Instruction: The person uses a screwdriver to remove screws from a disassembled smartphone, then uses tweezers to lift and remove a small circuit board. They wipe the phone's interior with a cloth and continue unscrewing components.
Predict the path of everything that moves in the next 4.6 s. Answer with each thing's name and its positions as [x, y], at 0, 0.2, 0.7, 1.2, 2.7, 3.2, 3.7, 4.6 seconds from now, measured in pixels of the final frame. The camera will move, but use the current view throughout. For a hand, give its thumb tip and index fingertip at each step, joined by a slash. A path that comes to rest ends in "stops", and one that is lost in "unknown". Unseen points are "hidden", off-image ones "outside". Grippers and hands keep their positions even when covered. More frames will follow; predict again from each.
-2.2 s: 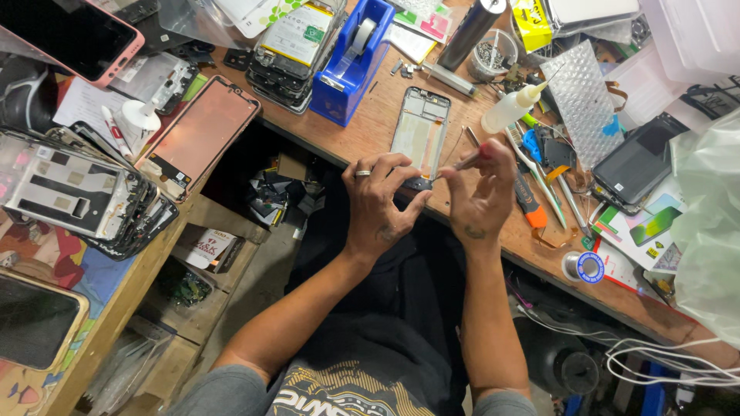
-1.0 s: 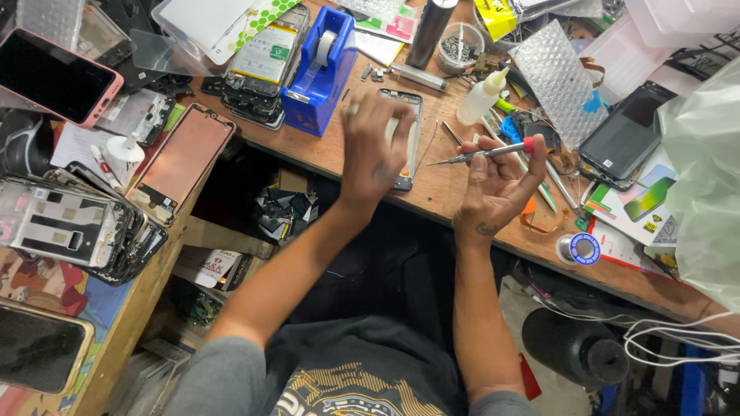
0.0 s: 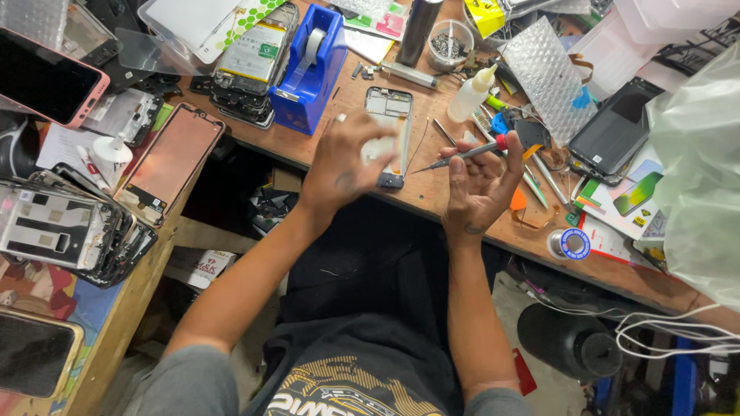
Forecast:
precision screwdriver with red cap: [465, 156] [439, 161] [419, 169] [416, 169] [406, 165] [410, 163] [415, 159] [417, 162]
left hand: [395, 157]/[393, 136] [381, 200]/[381, 170] [376, 201]/[375, 178] [375, 198]/[375, 179] [375, 192]/[371, 176] stops
right hand: [454, 161]/[514, 133] [429, 168]/[473, 141] [406, 179]/[440, 152] [401, 180]/[432, 153] [392, 175]/[415, 143] [408, 173]/[431, 143] [396, 173]/[436, 135] [400, 176]/[441, 138]

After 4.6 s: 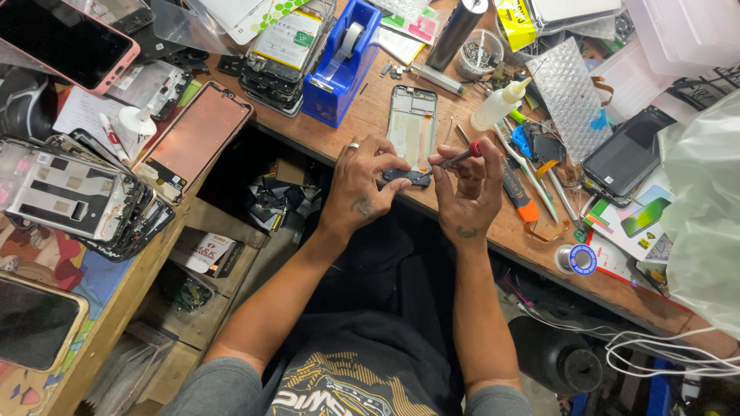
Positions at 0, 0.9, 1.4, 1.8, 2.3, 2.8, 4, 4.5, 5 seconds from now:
precision screwdriver with red cap: [456, 159] [473, 164] [493, 161] [498, 158] [498, 158] [475, 149] [445, 155] [451, 150] [451, 150]
left hand: [409, 186]/[406, 169] [428, 184]/[424, 174] [472, 81]/[465, 82] [497, 51]/[487, 65] [434, 120]/[446, 114] [420, 183]/[421, 164] [422, 185]/[419, 169] stops
right hand: [434, 171]/[485, 138] [447, 172]/[512, 145] [468, 167]/[538, 146] [471, 166]/[537, 142] [473, 166]/[546, 143] [453, 159]/[513, 127] [431, 158]/[453, 134] [436, 156]/[461, 130] [438, 158]/[468, 127]

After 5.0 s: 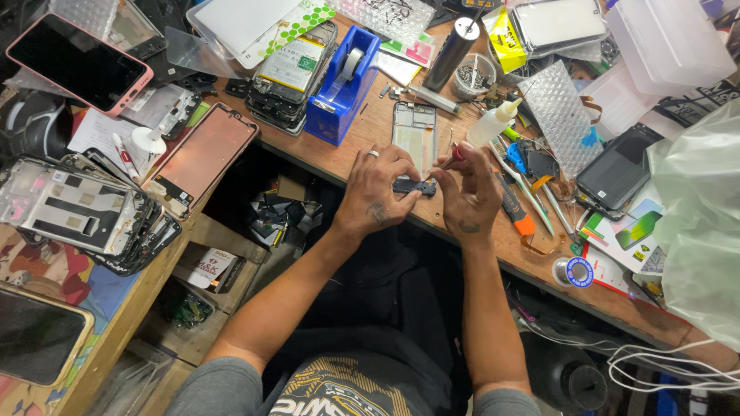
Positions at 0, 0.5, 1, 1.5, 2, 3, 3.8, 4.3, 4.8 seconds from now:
precision screwdriver with red cap: [445, 164] [449, 162] [448, 164] [458, 155] [471, 156] [498, 158] [455, 165] [439, 169] [429, 178]
left hand: [417, 195]/[414, 183] [417, 195]/[413, 182] [418, 196]/[414, 182] [418, 195]/[414, 182] [429, 187]/[423, 176] [483, 79]/[476, 87] [398, 198]/[403, 171] [397, 200]/[400, 179] [397, 196]/[400, 180]
right hand: [433, 171]/[460, 142] [440, 169]/[470, 140] [431, 176]/[471, 143] [438, 167]/[488, 132] [451, 165]/[513, 135] [471, 165]/[543, 142] [432, 177]/[488, 146] [420, 182]/[463, 148] [410, 188]/[443, 162]

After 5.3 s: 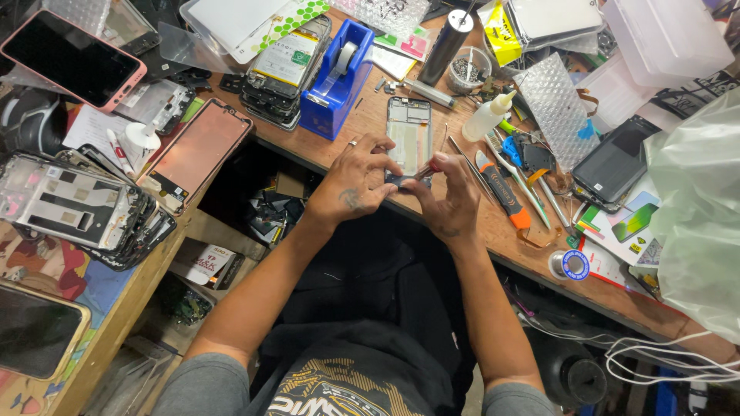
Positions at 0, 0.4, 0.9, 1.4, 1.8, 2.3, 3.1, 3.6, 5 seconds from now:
precision screwdriver with red cap: [424, 172] [423, 170] [430, 163] [428, 165] [444, 162] [441, 161] [432, 168] [435, 162] [445, 167]
right hand: [406, 185]/[436, 155] [405, 181]/[435, 151] [418, 176]/[445, 145] [414, 178]/[448, 145] [428, 171]/[470, 141] [425, 171]/[464, 140] [417, 181]/[449, 148] [421, 176]/[457, 141] [429, 178]/[466, 151]

